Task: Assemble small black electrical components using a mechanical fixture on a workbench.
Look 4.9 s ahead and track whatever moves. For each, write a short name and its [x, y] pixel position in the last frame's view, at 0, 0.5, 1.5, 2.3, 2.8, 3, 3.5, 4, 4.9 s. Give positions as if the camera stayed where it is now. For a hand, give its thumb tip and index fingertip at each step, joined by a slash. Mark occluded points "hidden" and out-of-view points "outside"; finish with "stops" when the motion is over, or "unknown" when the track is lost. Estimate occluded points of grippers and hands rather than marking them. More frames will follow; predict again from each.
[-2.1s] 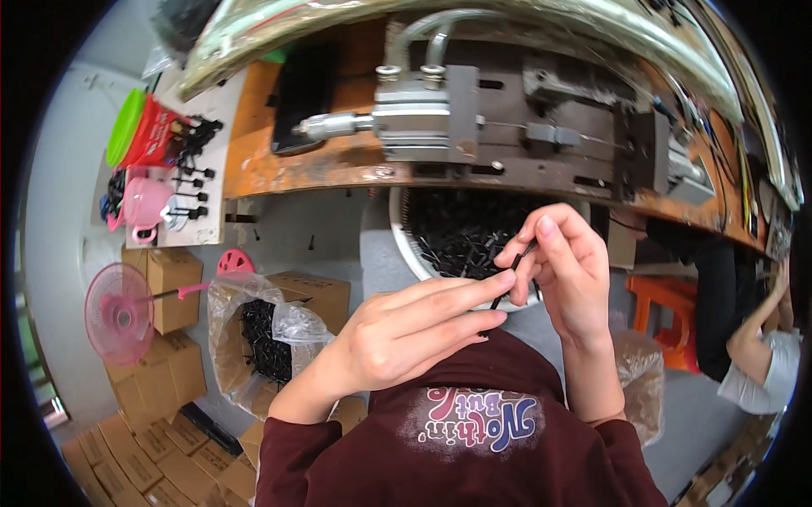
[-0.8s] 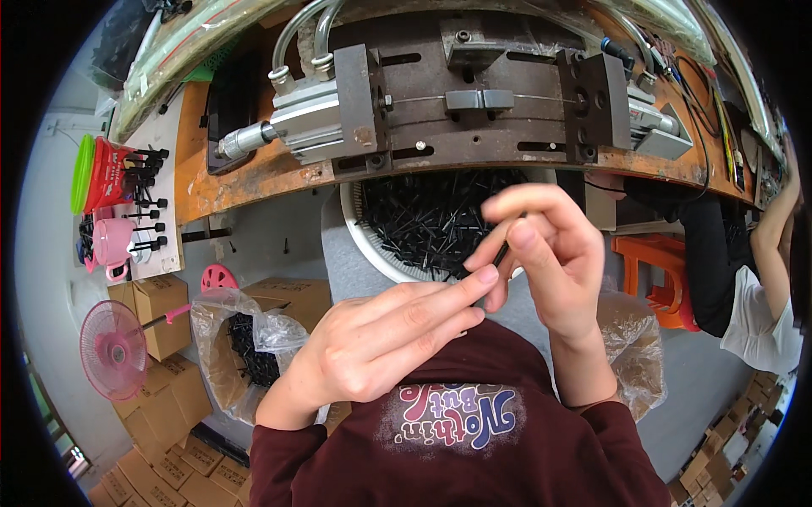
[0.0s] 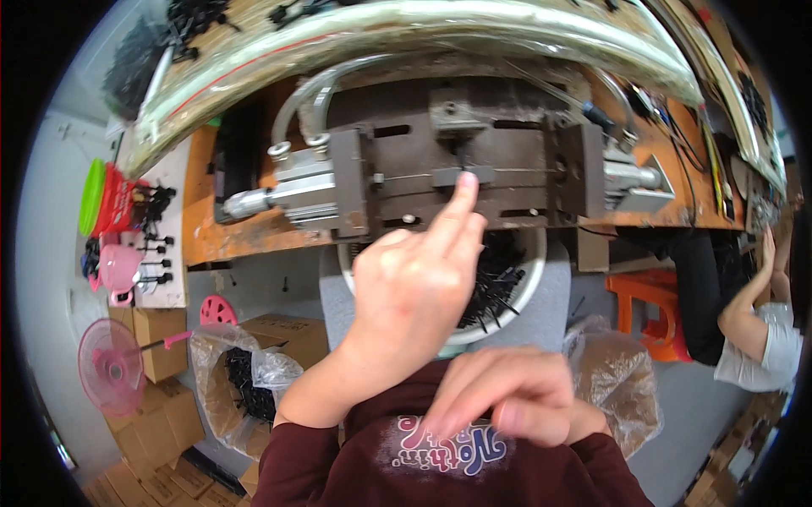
bunch of black plastic wands: hidden hidden hidden hidden outside hidden hidden [568, 152] [595, 263]
left hand: [460, 252]/[465, 225] [461, 249]/[462, 226] [473, 362]/[488, 317] [469, 365]/[486, 323] [471, 369]/[483, 327] [472, 378]/[484, 318] [465, 376]/[471, 311] [457, 293]/[464, 212] [467, 257]/[469, 232]
right hand: [488, 410]/[445, 410] outside outside outside outside outside outside [523, 186]/[505, 178] [590, 254]/[573, 258]

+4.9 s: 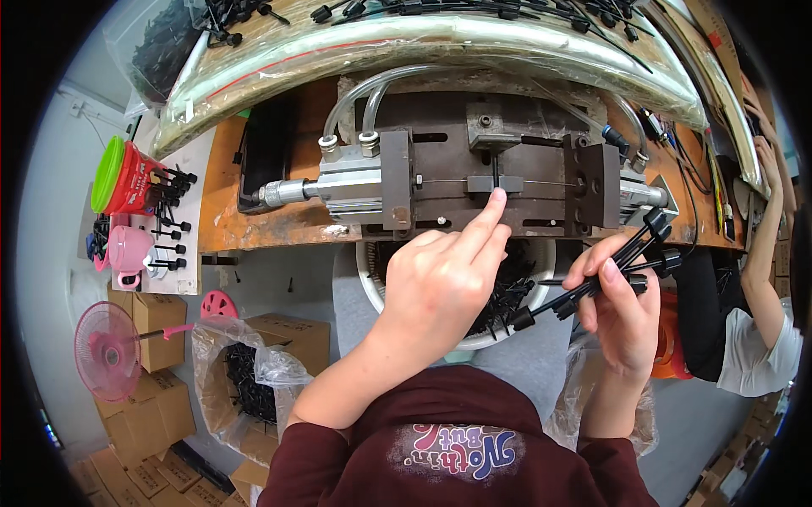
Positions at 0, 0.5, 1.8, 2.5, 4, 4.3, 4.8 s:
bunch of black plastic wands: [609, 269] [606, 271] [632, 319] [607, 319] [583, 264] [633, 273] [654, 315]
black plastic wand: hidden hidden [495, 177] [495, 199] [464, 377] [484, 343] [521, 289]
black plastic wand: hidden hidden hidden hidden [544, 296] [491, 198] [495, 171]
left hand: [491, 260]/[496, 237] [502, 274]/[508, 240] [511, 278]/[514, 236] [499, 292]/[503, 263] [512, 361]/[530, 321] [490, 287]/[499, 259] [496, 254]/[496, 230]
right hand: [605, 260]/[590, 264] [612, 251]/[599, 256] [592, 271]/[608, 262] [581, 255]/[597, 234] [564, 268]/[549, 247] [600, 259]/[598, 243] [610, 285]/[615, 270]

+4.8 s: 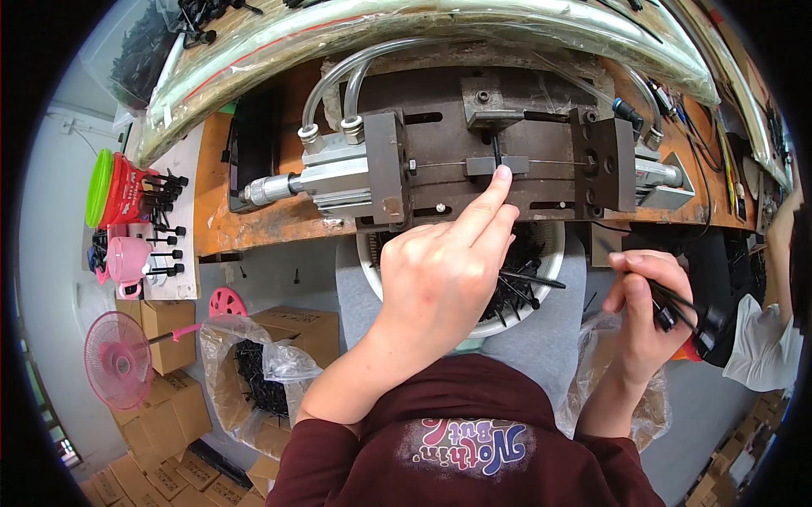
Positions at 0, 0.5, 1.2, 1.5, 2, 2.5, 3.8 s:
bunch of black plastic wands: [672, 308] [593, 307] [649, 310] [634, 315] [562, 300] [562, 304] [648, 265]
black plastic wand: [530, 279] [484, 408] [524, 277] [504, 280] [437, 290] [445, 258] [535, 289]
black plastic wand: [497, 152] [500, 197] hidden hidden hidden hidden hidden
black plastic wand: hidden [573, 335] [497, 153] [497, 170] [404, 297] [389, 338] [530, 261]
left hand: [502, 242]/[501, 216] [546, 362]/[565, 323] [505, 242]/[500, 218] [503, 244]/[503, 220] [499, 303]/[505, 318] [482, 284]/[502, 287] [504, 242]/[504, 214]
right hand: [625, 275]/[631, 258] [589, 245]/[597, 212] [620, 262]/[649, 261] [620, 253]/[636, 234] [556, 262]/[559, 226] [552, 263]/[554, 226] [612, 291]/[664, 252]

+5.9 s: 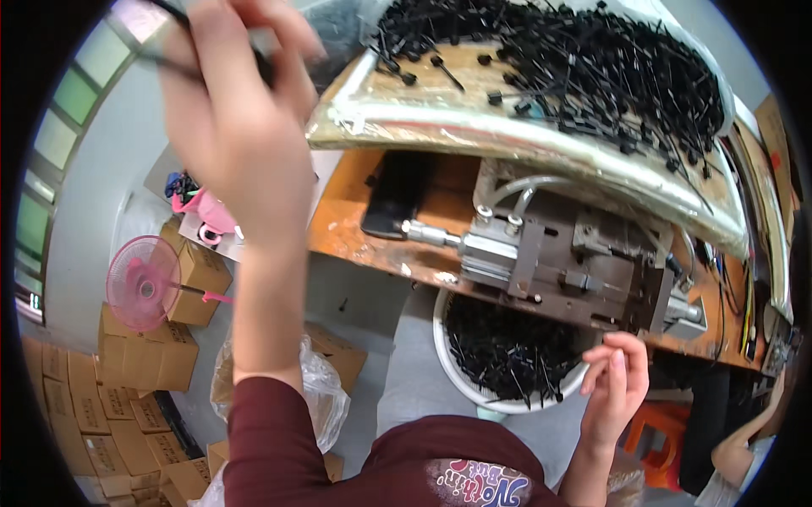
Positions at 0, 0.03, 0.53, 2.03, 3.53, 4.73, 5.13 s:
black plastic wand: hidden hidden [469, 152] [609, 358] [629, 343] [552, 377] [555, 379]
left hand: [281, 47]/[332, 45] outside [494, 170]/[508, 206] [569, 411]/[581, 392] [331, 193]/[332, 173] [508, 427]/[523, 408] [508, 428]/[523, 409]
right hand: [610, 353]/[605, 336] [611, 356]/[607, 339] [609, 369]/[608, 347] [641, 319]/[626, 322] [636, 345]/[640, 327] [586, 339]/[568, 346] [586, 346]/[568, 349]

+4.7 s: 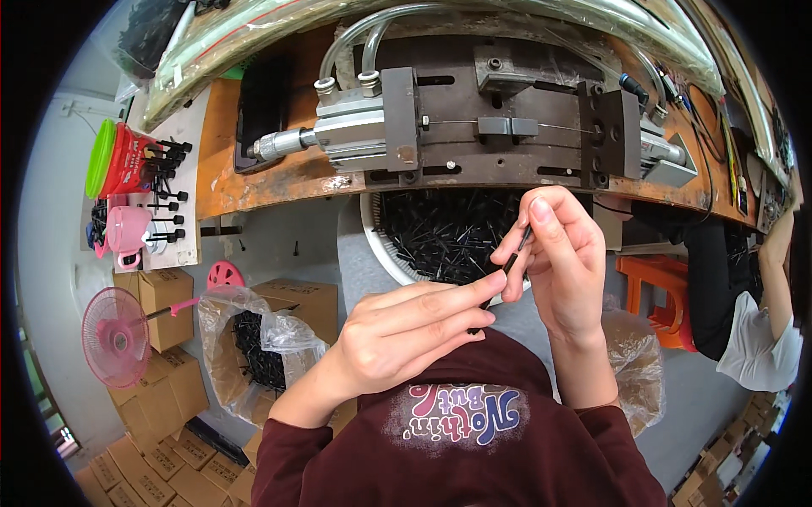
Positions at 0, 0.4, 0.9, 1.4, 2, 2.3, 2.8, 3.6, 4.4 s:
black plastic wand: [510, 262] [515, 265] [515, 266] [506, 141] [503, 118] [507, 117] hidden hidden hidden
bunch of black plastic wands: hidden hidden hidden hidden hidden hidden outside hidden [611, 218]
left hand: [473, 338]/[482, 312] [473, 340]/[483, 314] [473, 342]/[484, 315] [499, 239]/[503, 210] [505, 206]/[510, 182] [506, 204]/[513, 180] [521, 316]/[534, 260] [530, 275]/[544, 218] [514, 223]/[524, 181]
right hand: [544, 201]/[521, 216] [546, 210]/[521, 220] [537, 230]/[517, 230] [541, 226]/[533, 205] [590, 209]/[583, 198] outside outside unknown

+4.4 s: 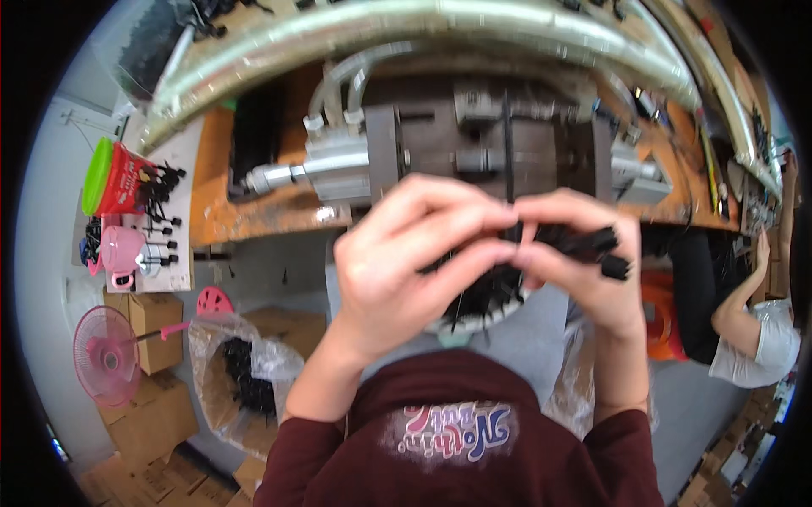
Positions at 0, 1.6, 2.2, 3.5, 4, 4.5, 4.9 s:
bunch of black plastic wands: [581, 243] [603, 281] [635, 258] [593, 260] [602, 234] [637, 275] [566, 278]
black plastic wand: [509, 165] [484, 196] hidden hidden hidden hidden hidden
black plastic wand: hidden [556, 303] [486, 150] hidden hidden hidden hidden
black plastic wand: hidden hidden hidden hidden [480, 210] [484, 150] [485, 177]
left hand: [490, 254]/[496, 215] [503, 336]/[531, 288] [483, 223]/[484, 207] [505, 318]/[513, 250] [485, 279]/[487, 243] [485, 227]/[482, 209] [533, 337]/[543, 288]
right hand: [517, 253]/[509, 212] [658, 247]/[643, 229] [640, 247]/[650, 243] [540, 245]/[541, 223] [611, 228]/[587, 205] [607, 260]/[624, 243] [556, 261]/[561, 226]

